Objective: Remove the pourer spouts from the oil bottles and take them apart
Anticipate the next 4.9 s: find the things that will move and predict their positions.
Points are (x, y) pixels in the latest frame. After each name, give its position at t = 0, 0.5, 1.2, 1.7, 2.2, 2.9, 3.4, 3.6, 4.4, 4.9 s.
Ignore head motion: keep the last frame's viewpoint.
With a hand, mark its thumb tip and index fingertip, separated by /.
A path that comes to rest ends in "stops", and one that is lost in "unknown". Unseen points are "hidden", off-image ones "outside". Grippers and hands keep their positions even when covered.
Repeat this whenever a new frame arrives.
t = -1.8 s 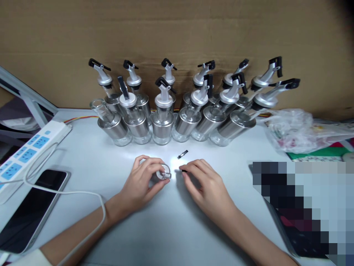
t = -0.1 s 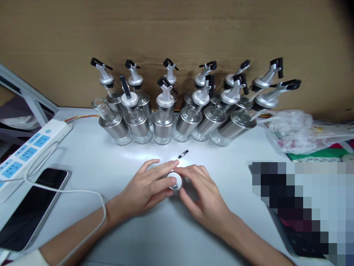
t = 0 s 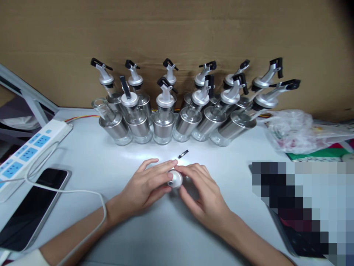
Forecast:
silver spout body: (175, 179) (173, 176) (171, 178) (174, 182) (171, 176) (174, 180) (172, 183) (173, 185) (170, 190) (171, 184)
black rubber stopper: hidden (182, 176) (181, 180) (184, 185) (179, 174) (184, 182) (182, 186) (182, 188) (181, 191) (183, 184)
left hand: (167, 187)/(175, 178) (166, 181)/(168, 177) (163, 180)/(167, 176) (161, 181)/(171, 180) (161, 182)/(169, 184) (167, 184)/(171, 175) (168, 184)/(164, 183) (166, 178)/(160, 188) (164, 197)/(163, 190) (164, 188)/(163, 182)
right hand: (183, 183)/(173, 170) (191, 177)/(181, 170) (192, 180)/(187, 184) (191, 183)/(193, 190) (181, 181)/(176, 171) (184, 185)/(181, 180) (182, 188)/(180, 186) (180, 192)/(182, 192) (186, 198)/(183, 191) (182, 190)/(178, 183)

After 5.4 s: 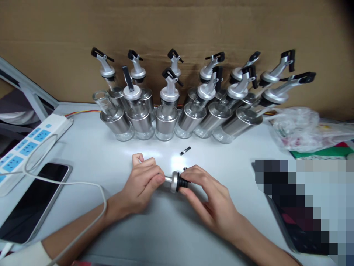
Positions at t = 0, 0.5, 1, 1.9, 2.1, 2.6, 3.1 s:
silver spout body: (172, 181) (169, 178) (166, 176) (171, 180) (169, 178) (157, 151) (159, 150)
black rubber stopper: (183, 183) (179, 180) (179, 178) (184, 183) (181, 181) (179, 184) (167, 189)
left hand: (162, 175)/(158, 186) (160, 165)/(151, 186) (158, 178)/(161, 174) (165, 183)/(160, 175) (161, 176)/(159, 177) (151, 151)/(151, 152) (155, 153)/(154, 151)
right hand: (184, 189)/(178, 183) (186, 187)/(173, 189) (185, 183)/(183, 177) (185, 189)/(183, 183) (185, 188)/(181, 182) (188, 190)/(176, 181) (174, 194)/(170, 197)

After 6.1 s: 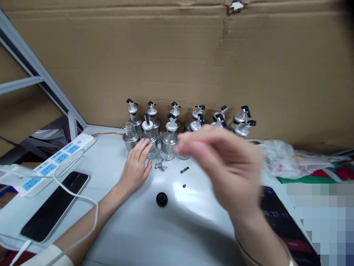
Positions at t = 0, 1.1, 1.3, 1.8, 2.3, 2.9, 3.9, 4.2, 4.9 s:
steel-sleeved glass oil bottle: (150, 143) (151, 153) (153, 164) (147, 162) (150, 164) (153, 161) (147, 153) (143, 140) (146, 149)
silver pourer with black stopper: (148, 125) (160, 119) (154, 133) (153, 129) (162, 126) (168, 120) (161, 147) (164, 139) (156, 144)
black spout lever: (147, 118) (168, 107) (159, 123) (157, 120) (167, 117) (172, 109) (162, 147) (164, 143) (153, 146)
small black spout cap: hidden (161, 102) (152, 118) (149, 115) (159, 112) hidden hidden hidden hidden
left hand: (149, 159)/(153, 143) (156, 167)/(140, 145) (161, 178)/(153, 159) (158, 174)/(149, 155) (159, 177)/(151, 155) (160, 177)/(152, 157) (157, 166)/(144, 148) (151, 162)/(137, 144) (147, 161)/(145, 145)

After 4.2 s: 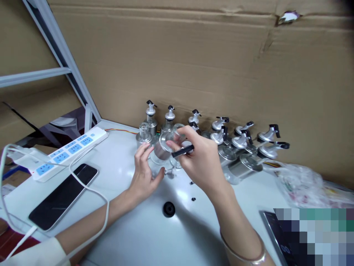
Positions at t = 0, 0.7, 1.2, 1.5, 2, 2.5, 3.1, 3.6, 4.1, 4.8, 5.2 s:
steel-sleeved glass oil bottle: (165, 146) (161, 153) (162, 146) stops
silver pourer with black stopper: (184, 147) (170, 150) (171, 148) (187, 176) (179, 176) (165, 167) (165, 167) (170, 169) (174, 188) (174, 203) (179, 210)
black spout lever: (183, 151) (167, 151) (171, 149) (184, 175) (175, 173) (163, 167) (164, 168) (172, 171) (182, 185) (183, 198) (190, 197)
small black spout cap: hidden hidden hidden hidden hidden hidden hidden hidden (179, 177) (181, 190) (179, 187)
left hand: (163, 167)/(153, 147) (158, 165)/(159, 149) (156, 167)/(165, 153) (156, 168)/(166, 156) (158, 167)/(165, 160) (155, 166)/(162, 162) (158, 168)/(160, 160) (166, 180)/(166, 167) (170, 190)/(170, 193) (189, 225)/(173, 204) (191, 225)/(176, 211)
right hand: (172, 142)/(171, 140) (166, 144)/(161, 141) (169, 146)/(162, 134) (193, 178)/(181, 179) (184, 176)/(178, 179) (166, 166)/(159, 167) (164, 166)/(160, 166) (157, 170)/(167, 164) (182, 191)/(181, 177) (180, 205)/(179, 184) (193, 202)/(183, 192)

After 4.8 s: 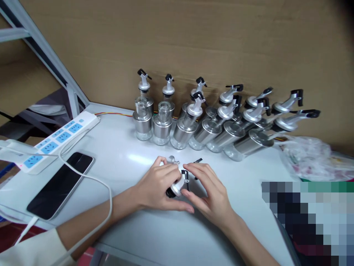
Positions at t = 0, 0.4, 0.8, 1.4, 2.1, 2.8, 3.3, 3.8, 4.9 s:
silver pourer with black stopper: (177, 186) (183, 192) (175, 178) (176, 182) (176, 182) (174, 178) (174, 177) (175, 175) (179, 187)
black spout lever: (187, 180) (194, 178) (204, 166) (202, 165) (199, 165) (196, 164) (195, 164) (197, 162) (197, 161)
small black spout cap: (184, 172) (181, 169) (179, 166) (181, 170) (181, 170) (179, 166) (178, 165) (178, 161) (186, 175)
left hand: (195, 207)/(176, 187) (197, 206)/(179, 193) (185, 187)/(172, 181) (186, 189)/(173, 184) (186, 187)/(171, 184) (184, 182)/(171, 180) (183, 181)/(171, 179) (188, 184)/(172, 176) (191, 205)/(175, 185)
right hand: (184, 188)/(182, 167) (198, 184)/(186, 174) (210, 161)/(208, 165) (210, 166)/(203, 164) (204, 168)/(199, 166) (199, 169)/(195, 165) (199, 170)/(195, 166) (201, 168)/(195, 163) (197, 175)/(189, 165)

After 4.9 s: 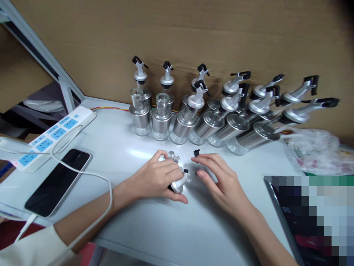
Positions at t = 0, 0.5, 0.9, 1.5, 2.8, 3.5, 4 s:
small black spout cap: (196, 174) (196, 174) (196, 174) (196, 174) (196, 174) (199, 180) (200, 185)
silver pourer with black stopper: (179, 183) (178, 185) (182, 179) (182, 173) stops
small black spout cap: (186, 171) hidden hidden hidden (201, 175) (200, 181) (204, 184)
left hand: (190, 202)/(174, 181) (181, 185)/(179, 179) (184, 182)/(186, 172) (180, 171)/(182, 167) stops
right hand: (197, 170)/(189, 161) (191, 178)/(188, 183) (196, 174)/(200, 189) (207, 164)/(205, 164) (204, 177)/(200, 174) (201, 181)/(196, 185) (201, 187)/(196, 189)

